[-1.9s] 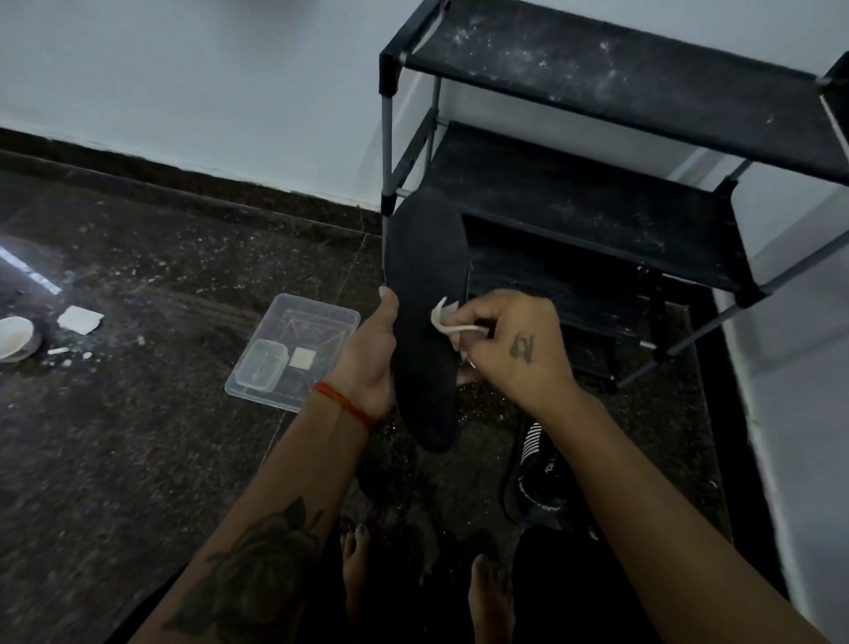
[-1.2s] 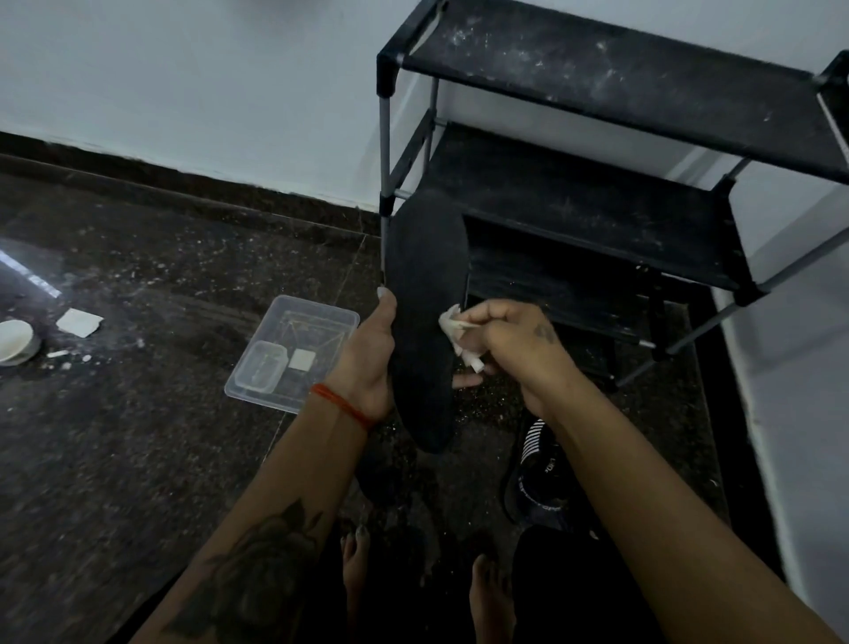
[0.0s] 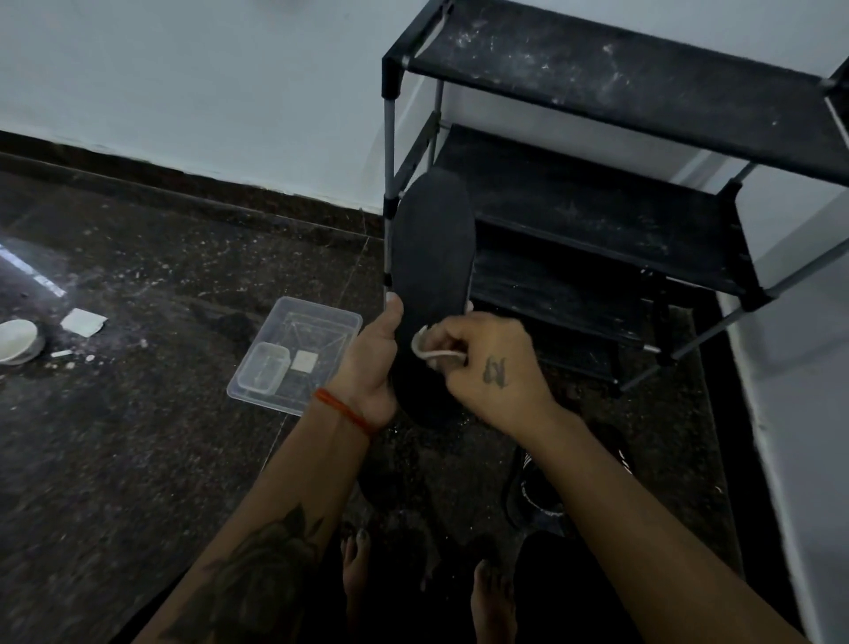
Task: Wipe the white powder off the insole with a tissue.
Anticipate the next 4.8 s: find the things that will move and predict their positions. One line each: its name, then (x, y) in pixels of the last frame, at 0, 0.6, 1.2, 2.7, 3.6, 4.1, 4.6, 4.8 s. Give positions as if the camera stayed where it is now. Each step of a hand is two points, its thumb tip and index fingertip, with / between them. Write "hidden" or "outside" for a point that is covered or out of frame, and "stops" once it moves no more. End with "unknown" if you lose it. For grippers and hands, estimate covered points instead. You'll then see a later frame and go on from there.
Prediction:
black insole: (431, 295) (430, 297) (436, 278) (423, 288) (435, 286) stops
white tissue: (428, 347) (454, 347) (415, 358) (420, 401) (430, 361) (417, 353) (435, 326) (416, 361)
left hand: (401, 295)/(460, 315) (407, 291)/(459, 305) (407, 296)/(466, 315) (395, 294)/(448, 308) (403, 297)/(459, 314) (407, 303)/(461, 326) (413, 309)/(461, 326) (403, 304)/(454, 327)
right hand: (435, 358)/(419, 349) (449, 349)/(443, 340) (410, 366)/(399, 360) (445, 396)/(408, 403) (442, 368)/(422, 356) (421, 365)/(403, 354) (435, 339)/(422, 328) (417, 372)/(403, 364)

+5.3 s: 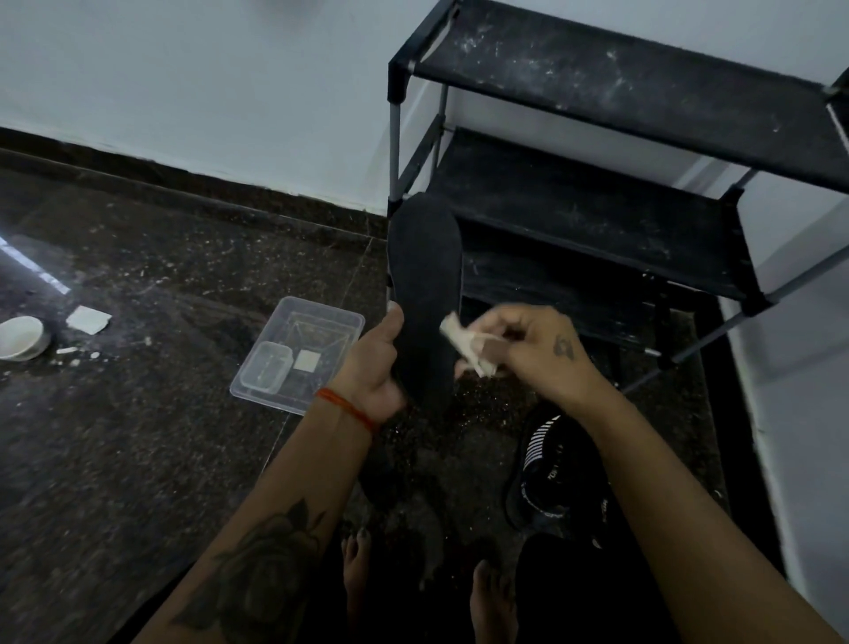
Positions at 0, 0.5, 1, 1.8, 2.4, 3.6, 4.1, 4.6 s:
black insole: (424, 300) (435, 343) (443, 352) (470, 378) (466, 388) (419, 408) (410, 421) (414, 412)
white tissue: (467, 345) (458, 349) (463, 324) (462, 303) (449, 314) (443, 406) (428, 421) (435, 405)
left hand: (404, 303)/(443, 316) (403, 303)/(450, 310) (410, 303)/(456, 313) (438, 322)/(458, 298) (442, 329)/(468, 306) (403, 408)/(403, 400) (394, 417)/(391, 418) (402, 391)/(398, 401)
right hand: (475, 347)/(464, 339) (460, 349)/(452, 346) (474, 325)/(458, 295) (452, 315)/(451, 289) (451, 325)/(437, 309) (433, 398)/(438, 397) (419, 413)/(423, 416) (430, 400)/(428, 400)

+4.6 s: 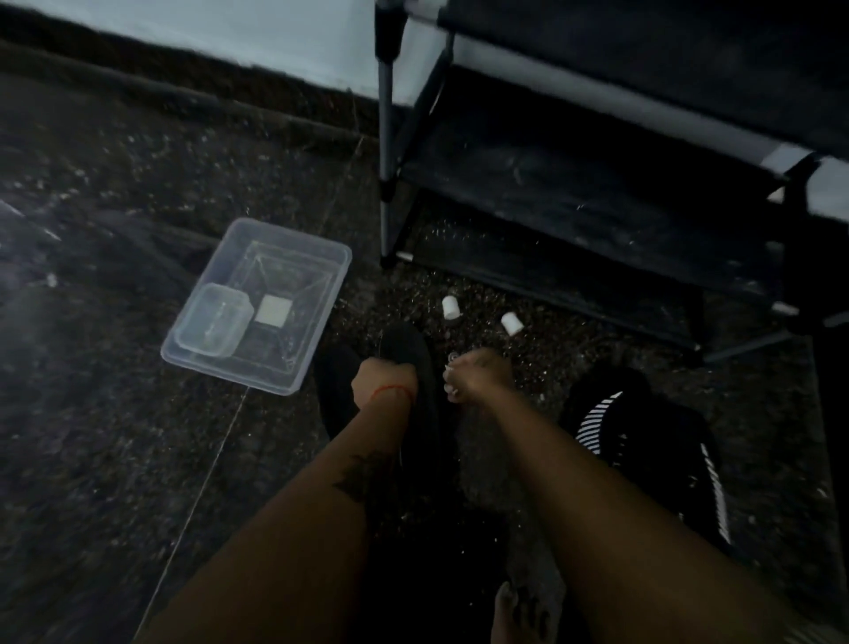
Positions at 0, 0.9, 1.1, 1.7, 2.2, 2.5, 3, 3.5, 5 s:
black insole: (422, 398) hidden hidden (420, 431) stops
white tissue: (451, 382) outside (796, 446) (751, 336) (822, 332) (678, 345) (592, 315) (424, 271) (206, 314)
left hand: (404, 363)/(398, 374) (843, 585)/(819, 391) (828, 533)/(823, 336) (583, 273)/(616, 158) (737, 331)/(731, 318) (544, 231)/(566, 289) (572, 366)/(575, 248) (440, 261)/(460, 233) (205, 337)/(193, 311)
right hand: (444, 374)/(442, 376) outside/(772, 400) (780, 452)/(733, 307) (800, 342)/(834, 290) outside/(776, 253) (771, 306)/(753, 290) (606, 306)/(667, 215) (508, 269)/(540, 156) (219, 313)/(205, 291)

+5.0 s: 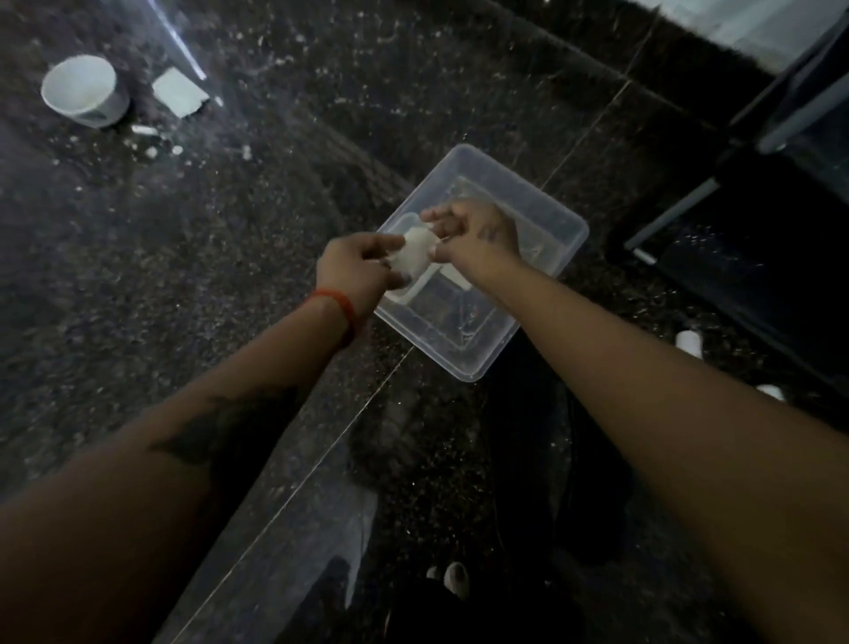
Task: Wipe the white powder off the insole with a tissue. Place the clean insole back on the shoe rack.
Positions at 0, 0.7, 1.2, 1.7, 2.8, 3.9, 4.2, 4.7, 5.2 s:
black insole: (594, 471) (594, 471) (594, 471) (594, 471) (846, 445) hidden hidden hidden hidden
black insole: (520, 445) (520, 445) (520, 445) (520, 445) (638, 375) hidden hidden hidden hidden
white tissue: (415, 252) (401, 259) (403, 270) stops
left hand: (406, 281)/(398, 243) (393, 256)/(394, 235) (587, 367)/(547, 300) (538, 466)/(501, 396) (714, 436)/(678, 331) unknown
right hand: (427, 256)/(420, 222) (409, 256)/(410, 249) (622, 330)/(628, 296) (605, 481)/(637, 442) outside unknown

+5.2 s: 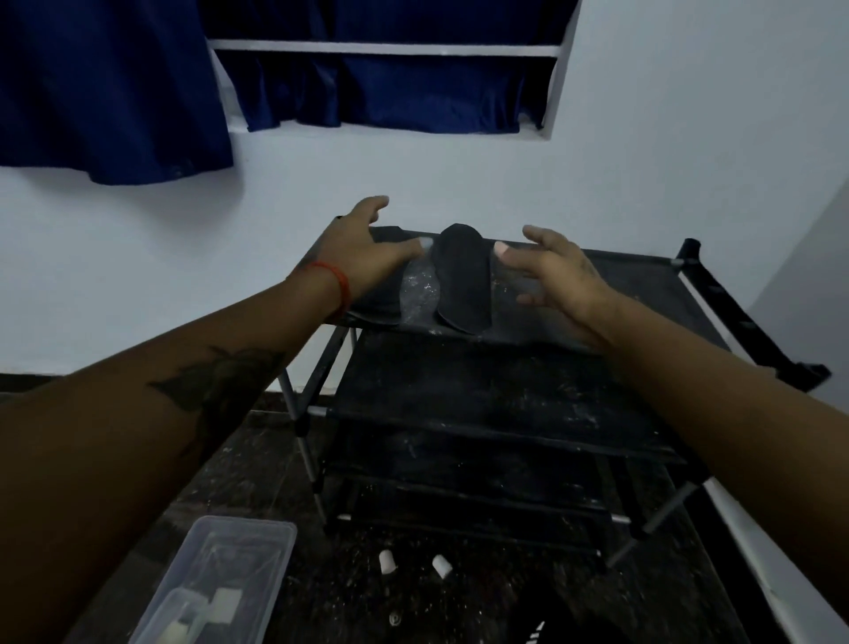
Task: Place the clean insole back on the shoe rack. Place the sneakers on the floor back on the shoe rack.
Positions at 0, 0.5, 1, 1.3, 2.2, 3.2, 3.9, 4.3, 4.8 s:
black sneaker with white stripes: (541, 621) (541, 621) (541, 621) (541, 621) outside outside (657, 340) (591, 280) (585, 279)
black sneaker with white stripes: outside outside outside outside outside outside (834, 347) (722, 304) (690, 297)
left hand: (432, 239)/(388, 196) (612, 399)/(547, 310) (638, 643)/(582, 542) outside/(551, 619) outside (587, 635)/(612, 529) (577, 312)/(598, 268) (567, 282)/(558, 254) (565, 270)/(556, 264)
right hand: (496, 247)/(521, 229) (629, 402)/(641, 360) outside/(704, 611) outside outside outside outside (795, 298)/(758, 268) (744, 283)/(713, 266)

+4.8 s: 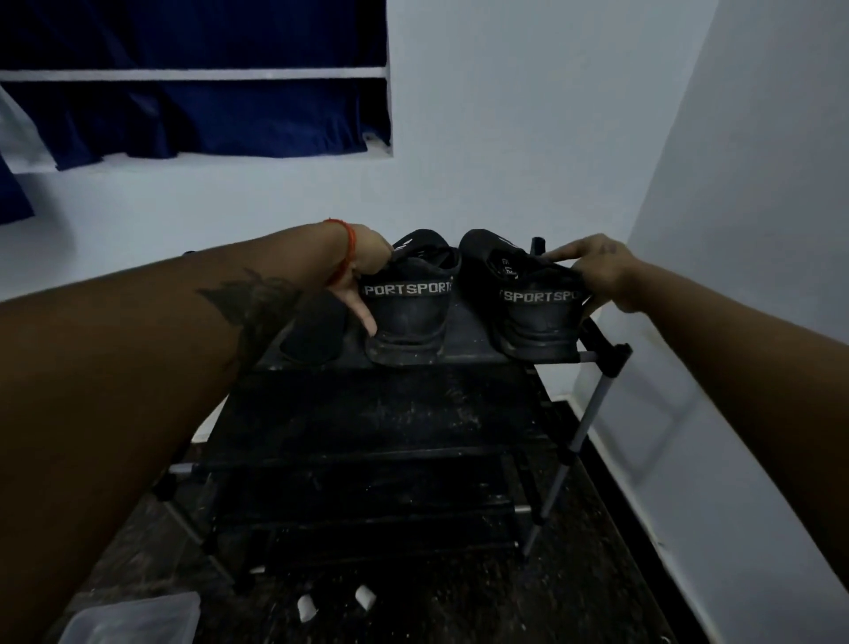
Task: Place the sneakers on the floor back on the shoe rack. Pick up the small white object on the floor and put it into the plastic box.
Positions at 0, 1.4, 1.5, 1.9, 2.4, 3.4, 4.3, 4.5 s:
black sneaker with white stripes: (410, 296) (433, 296) (432, 296) (433, 292) (433, 294) (422, 307) hidden hidden
black sneaker with white stripes: (524, 296) (530, 294) (530, 294) (530, 294) (518, 297) (511, 315) hidden hidden
left hand: (397, 288)/(397, 281) (410, 272)/(440, 302) (414, 279)/(436, 309) (417, 293)/(403, 302) (419, 298)/(429, 311) (366, 556)/(328, 491) (336, 619)/(306, 580) (334, 606)/(305, 573)
right hand: (562, 279)/(539, 266) (469, 360)/(478, 308) (468, 369)/(475, 317) (534, 334)/(587, 291) (486, 349)/(538, 312) (388, 548)/(439, 480) (346, 622)/(370, 566) (342, 616)/(358, 567)

